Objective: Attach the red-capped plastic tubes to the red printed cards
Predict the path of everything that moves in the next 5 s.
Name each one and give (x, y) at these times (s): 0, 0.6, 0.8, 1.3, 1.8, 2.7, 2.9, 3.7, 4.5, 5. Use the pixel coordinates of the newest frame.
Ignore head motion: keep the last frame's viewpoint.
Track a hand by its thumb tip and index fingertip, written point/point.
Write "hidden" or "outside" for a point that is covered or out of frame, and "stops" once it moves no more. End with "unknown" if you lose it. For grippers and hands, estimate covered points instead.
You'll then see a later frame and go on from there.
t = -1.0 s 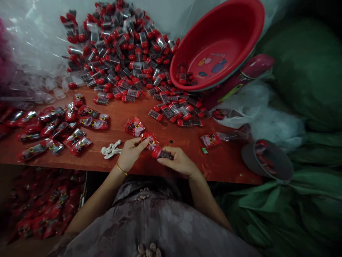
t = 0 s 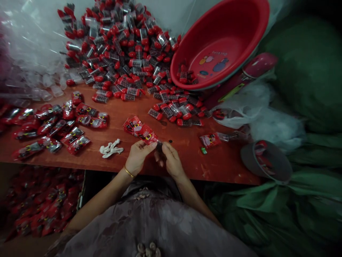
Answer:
red printed card sleeve: (149, 136) (149, 136) (151, 133) (155, 135) (159, 130) (164, 129) (163, 131) (164, 130) (171, 129) (171, 134)
red-capped plastic tube: (159, 148) (160, 152) (163, 150) (166, 152) (170, 146) (171, 145) (170, 145) (166, 150) (169, 149) hidden
left hand: (157, 144)/(155, 142) (165, 143)/(167, 139) (165, 139)/(167, 135) (173, 142)/(175, 139) (166, 140)/(166, 146) (172, 139)/(173, 140) (169, 135)/(169, 140) (176, 136)/(176, 142) (173, 140)/(172, 143) (166, 142)/(169, 136)
right hand: (162, 145)/(158, 150) (163, 145)/(156, 150) (166, 144)/(160, 151) (170, 144)/(162, 152) (171, 145)/(164, 150) (177, 145)/(167, 156) (173, 147)/(166, 155) (170, 146)/(163, 153) (176, 143)/(164, 147) (167, 140)/(165, 135)

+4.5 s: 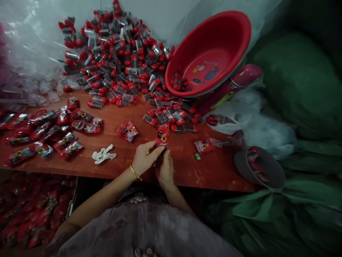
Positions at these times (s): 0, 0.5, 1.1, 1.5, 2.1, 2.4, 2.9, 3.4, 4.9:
red printed card sleeve: (162, 136) (163, 140) (162, 140) (162, 143) (160, 144) (160, 141) (160, 142) (159, 141) (157, 140)
left hand: (164, 146)/(164, 150) (159, 148)/(162, 142) (150, 147)/(152, 145) (151, 144)/(152, 145) (150, 146)/(150, 149) (151, 145)/(153, 140) (150, 143)/(151, 143) stops
right hand: (167, 149)/(156, 153) (160, 147)/(158, 141) (157, 146)/(159, 150) (156, 147)/(158, 148) (155, 148)/(157, 147) (155, 146)/(156, 144) (154, 148)/(156, 147) (154, 147)/(156, 145) (152, 145)/(155, 146)

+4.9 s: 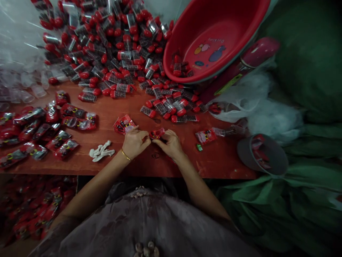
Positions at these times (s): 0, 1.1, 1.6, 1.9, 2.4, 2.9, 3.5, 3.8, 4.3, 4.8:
red printed card sleeve: (157, 133) (121, 122) (140, 139) (145, 153) (139, 146) (139, 145) (144, 146) stops
red-capped plastic tube: hidden (157, 146) (161, 135) (164, 135) (164, 135) (169, 137) (164, 153) (161, 155) (158, 155) (158, 154)
left hand: (148, 137)/(149, 138) (129, 118)/(128, 130) (147, 138)/(144, 138) (149, 156)/(146, 159) (141, 143)/(141, 143) (142, 139)/(141, 144) (144, 137)/(145, 145) (145, 138)/(146, 145) (145, 140)/(145, 143) (149, 142)/(148, 144)
right hand: (151, 140)/(154, 139) (150, 149)/(151, 146) (158, 137)/(162, 132) (153, 151)/(149, 150) (152, 144)/(148, 143) (170, 139)/(168, 134) (160, 156)/(162, 150) (156, 158)/(159, 151) (154, 158)/(153, 154) (153, 157)/(151, 154)

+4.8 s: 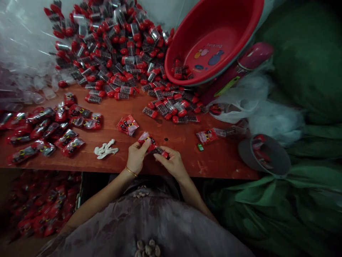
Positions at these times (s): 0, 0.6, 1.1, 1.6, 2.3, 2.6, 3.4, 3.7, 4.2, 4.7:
red printed card sleeve: (148, 142) (150, 141) (136, 143) (59, 144) (56, 151) stops
red-capped plastic tube: (160, 151) (156, 145) (139, 146) (102, 148) (53, 152) stops
red printed card sleeve: hidden hidden hidden (127, 125) (124, 123) (124, 123) (137, 130) (135, 129) (133, 132) (139, 137)
red-capped plastic tube: (150, 112) (150, 112) (150, 112) (150, 112) (150, 112) (150, 112) (150, 112) (150, 112) (157, 134) (161, 138)
left hand: (151, 140)/(151, 143) (158, 144)/(157, 146) (144, 148)/(146, 153) (75, 138)/(70, 148) (123, 131)/(122, 127) (126, 125)/(127, 124) (141, 125)/(143, 129) (133, 123)/(132, 126) (133, 128)/(131, 132) (137, 131)/(137, 137)
right hand: (155, 155)/(154, 152) (158, 149)/(157, 140) (144, 151)/(141, 151) (132, 128)/(132, 120) (129, 129)/(125, 126) (131, 127)/(125, 124) (144, 129)/(144, 138) (143, 119)/(140, 125) (166, 132)/(160, 127) (158, 140)/(162, 138)

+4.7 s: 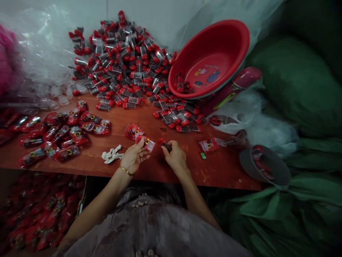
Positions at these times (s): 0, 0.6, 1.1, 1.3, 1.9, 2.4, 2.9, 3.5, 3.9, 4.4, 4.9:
red printed card sleeve: (146, 143) (152, 147) (151, 141) (154, 138) (149, 140) (149, 140) (154, 138) (144, 140) (119, 141) (96, 141) (96, 141)
red-capped plastic tube: (166, 146) (169, 155) (167, 151) (167, 150) (161, 151) (158, 156) (163, 149) (149, 146) (121, 145) (95, 144) (95, 144)
left hand: (146, 138)/(145, 143) (154, 142)/(152, 144) (160, 146)/(157, 146) (162, 145)/(159, 146) (160, 145)/(160, 146) (162, 148)/(163, 149) (162, 144)/(161, 148) (152, 146)/(156, 151) (79, 129)/(91, 127) (118, 154)/(114, 148) (137, 135)/(134, 129)
right hand: (164, 147)/(167, 145) (166, 155)/(166, 154) (163, 150)/(162, 150) (164, 148)/(162, 149) (158, 151)/(154, 151) (156, 152)/(152, 156) (158, 149)/(156, 151) (151, 150)/(152, 155) (155, 126)/(156, 123) (165, 137)/(163, 129) (159, 147)/(163, 138)

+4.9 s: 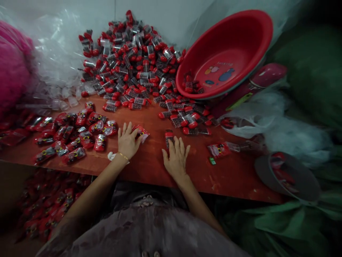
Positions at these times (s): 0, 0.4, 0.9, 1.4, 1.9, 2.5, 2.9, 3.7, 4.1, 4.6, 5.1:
red printed card sleeve: (141, 133) (141, 138) (151, 136) (158, 130) (160, 134) (157, 145) (158, 144) (159, 147) (160, 149) (159, 147) (157, 145)
red-capped plastic tube: (169, 139) (172, 139) (178, 138) (178, 138) (178, 138) (178, 138) (182, 138) (180, 160) (178, 162) (180, 159) (177, 154)
left hand: (141, 137)/(139, 130) (140, 138)/(140, 135) (148, 138)/(143, 131) (149, 131)/(147, 131) (152, 132)/(155, 132) (156, 135)/(150, 138) (157, 135)/(152, 139) (164, 143)/(159, 146) (162, 142)/(160, 148) (167, 151)/(164, 152) (165, 150)/(163, 152)
right hand: (165, 150)/(168, 140) (166, 149)/(164, 143) (156, 136)/(155, 145) (165, 131)/(162, 140) (166, 135)/(162, 140) (181, 130)/(178, 127) (173, 141)/(176, 136) (168, 163)/(167, 156) (167, 166)/(166, 158) (167, 161)/(168, 154) (167, 156)/(166, 152)

